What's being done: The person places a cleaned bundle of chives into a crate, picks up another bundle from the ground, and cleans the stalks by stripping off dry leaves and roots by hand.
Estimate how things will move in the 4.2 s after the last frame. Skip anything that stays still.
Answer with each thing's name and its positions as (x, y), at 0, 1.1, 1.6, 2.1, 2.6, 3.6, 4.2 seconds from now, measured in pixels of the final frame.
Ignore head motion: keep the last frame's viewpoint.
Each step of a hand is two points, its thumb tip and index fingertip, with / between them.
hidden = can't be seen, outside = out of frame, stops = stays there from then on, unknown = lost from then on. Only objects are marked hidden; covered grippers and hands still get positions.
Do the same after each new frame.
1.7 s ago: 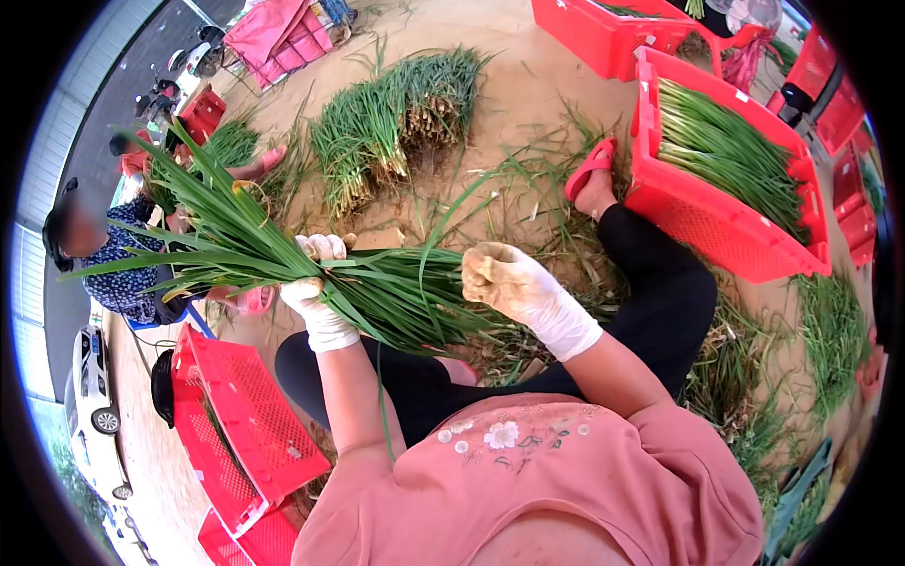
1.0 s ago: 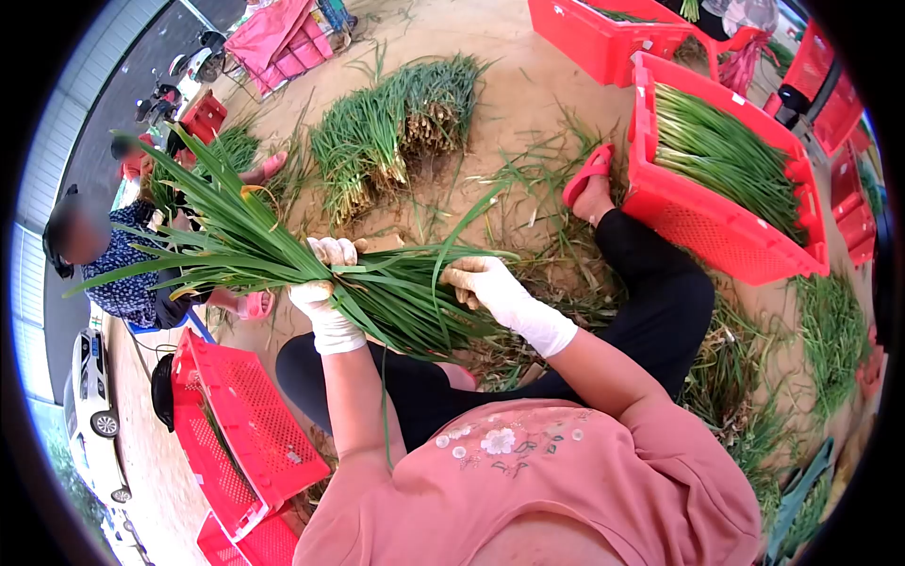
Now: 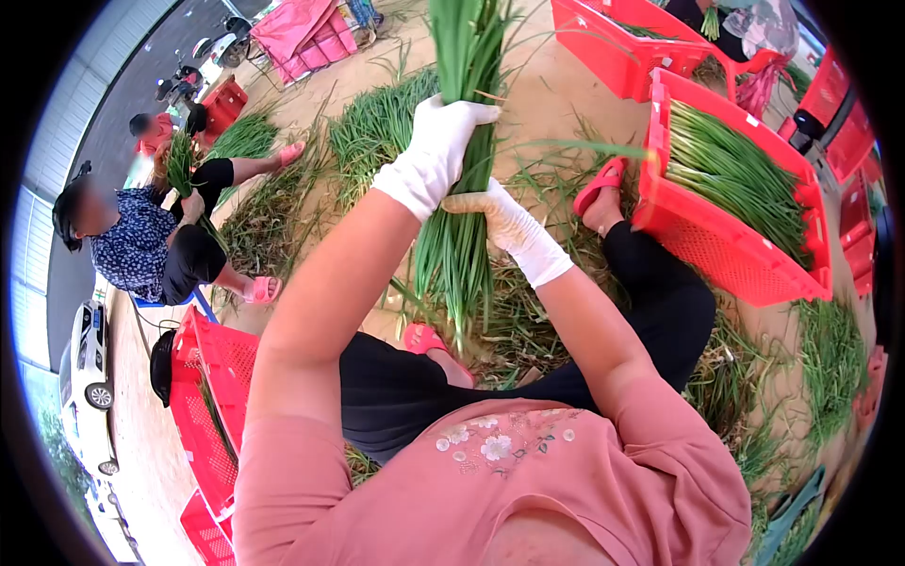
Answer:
bundle of green chives: (461, 163) (406, 215) (363, 198) (356, 208) (347, 210) (343, 209) (353, 215)
left hand: (499, 110)/(488, 101) (387, 179)/(401, 158) (325, 173)/(330, 160) (309, 183)/(307, 177) (293, 187)/(298, 183) (296, 189)/(292, 179) (297, 190)/(303, 183)
right hand: (448, 208)/(438, 184) (408, 173)/(406, 218) (542, 257)/(543, 244) (549, 228)/(546, 227) (481, 236)/(486, 224) (466, 225)/(471, 227) (537, 234)/(537, 248)

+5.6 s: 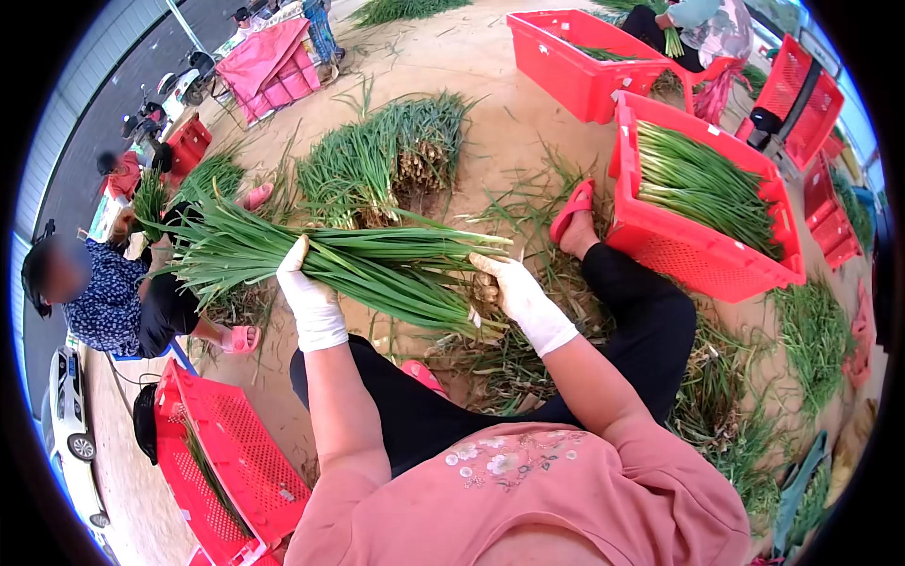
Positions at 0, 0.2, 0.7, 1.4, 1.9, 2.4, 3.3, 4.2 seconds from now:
bundle of green chives: (346, 262) (351, 259) (359, 274) (362, 274) (373, 285) (367, 299) (340, 264) (340, 255)
left hand: (300, 240)/(304, 231) (306, 235)/(307, 224) (298, 239)/(303, 237) (288, 243)/(297, 241) (299, 245)/(311, 243) (307, 242)/(321, 234) (309, 241)/(310, 232) (336, 246)/(335, 230)
right hand: (474, 262)/(470, 266) (477, 269)/(477, 273) (527, 303)/(520, 306) (529, 272)/(517, 270) (489, 289)/(476, 281) (500, 251)/(497, 246) (453, 270)/(450, 283) (472, 287)/(474, 294)

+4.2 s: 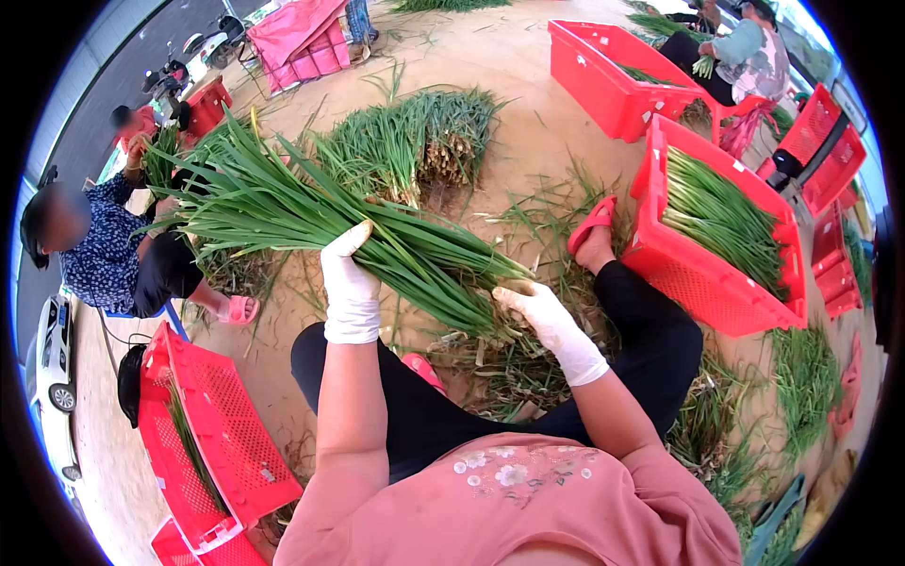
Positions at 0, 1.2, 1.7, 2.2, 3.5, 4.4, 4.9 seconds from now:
bundle of green chives: (368, 238) (377, 230) (376, 244) (365, 250) (345, 249) (368, 254) (381, 253)
left hand: (366, 228)/(365, 211) (396, 233)/(399, 214) (336, 220)/(334, 197) (302, 223)/(307, 214) (295, 235)/(287, 211) (333, 247)/(326, 206) (359, 255)/(367, 214)
right hand: (497, 289)/(496, 296) (746, 196)/(736, 191) (508, 287)/(505, 288) (634, 284)/(627, 299) (574, 341)/(577, 336) (444, 297)/(444, 268) (459, 276)/(462, 260)

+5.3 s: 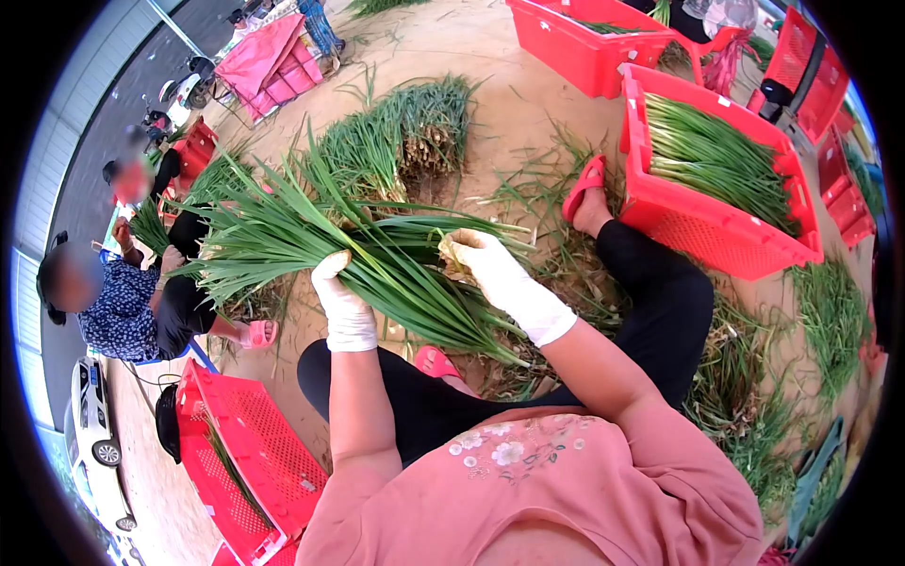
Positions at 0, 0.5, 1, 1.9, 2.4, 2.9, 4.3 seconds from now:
bundle of green chives: (368, 255) (376, 264) (355, 268) (353, 268) (353, 268) (355, 268) (341, 268)
left hand: (342, 256)/(343, 226) (331, 250)/(332, 228) (294, 256)/(292, 235) unknown
right hand: (446, 247)/(440, 247) (504, 239)/(494, 239) (592, 260)/(587, 259) (515, 229)/(512, 225) (504, 284)/(503, 280) (497, 266)/(495, 251) (467, 242)/(464, 246)

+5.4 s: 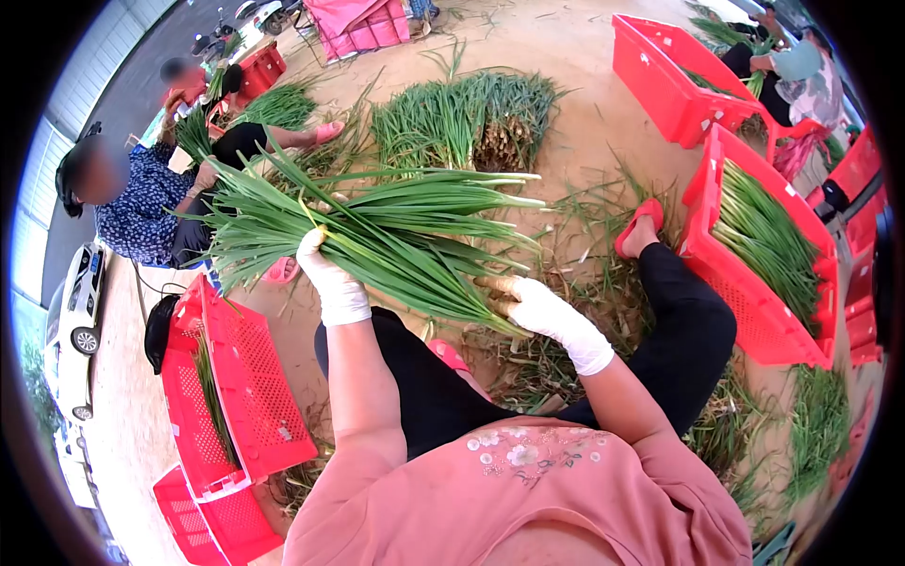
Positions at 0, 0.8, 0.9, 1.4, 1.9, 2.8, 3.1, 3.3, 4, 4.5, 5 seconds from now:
bundle of green chives: (368, 238) (405, 238) (398, 236) (411, 234) (394, 234) (395, 232) (409, 241) (415, 238) (420, 234) (417, 228) (379, 213)
left hand: (323, 231)/(320, 201) (334, 227)/(344, 198) (327, 226)/(338, 196) (346, 222)/(349, 195) (334, 224)/(333, 201) (354, 209)/(359, 190) (366, 206)/(368, 194) (378, 205)/(381, 195) (390, 199)/(392, 189) (384, 195)/(388, 189) (337, 184)/(344, 175)
right hand: (494, 306)/(478, 282) (584, 326)/(584, 323) (611, 334)/(613, 328) (518, 316)/(522, 304) (618, 318)/(624, 314) (531, 319)/(506, 315) (529, 304)/(511, 293) (495, 309)/(495, 293) (494, 294)/(491, 291) (498, 303)/(494, 296) (601, 349)/(605, 342)

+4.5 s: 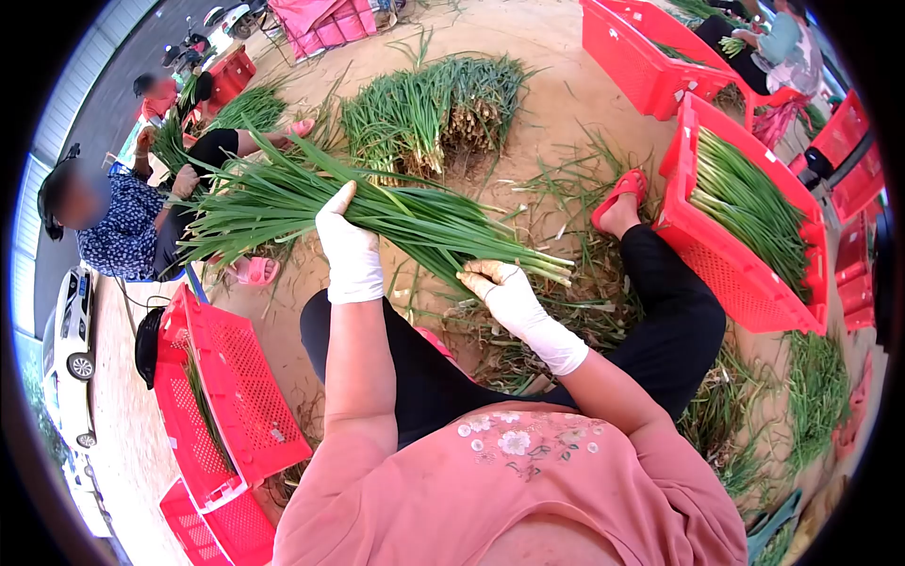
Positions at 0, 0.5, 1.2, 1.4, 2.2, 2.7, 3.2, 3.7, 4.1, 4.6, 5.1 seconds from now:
bundle of green chives: (379, 215) (341, 203) (349, 201) (352, 199) (376, 223) (373, 231) (382, 231) (380, 237) (399, 236) (405, 232) (398, 228)
left hand: (344, 185)/(347, 178) (298, 179)/(305, 169) (331, 179)/(338, 167) (348, 180)/(349, 170) (387, 203)/(389, 199) (370, 225)/(354, 201) (350, 240)/(327, 207) (342, 252)/(321, 224) (322, 236)/(330, 229) stops
right hand: (466, 284)/(462, 277) (580, 325)/(584, 317) (487, 278)/(489, 269) (498, 274)/(503, 269) (495, 270)/(491, 269) (580, 332)/(577, 332) (538, 276)/(534, 271) (590, 256)/(586, 253) (538, 242)/(528, 247) (571, 251)/(559, 238) (552, 252)/(545, 251)

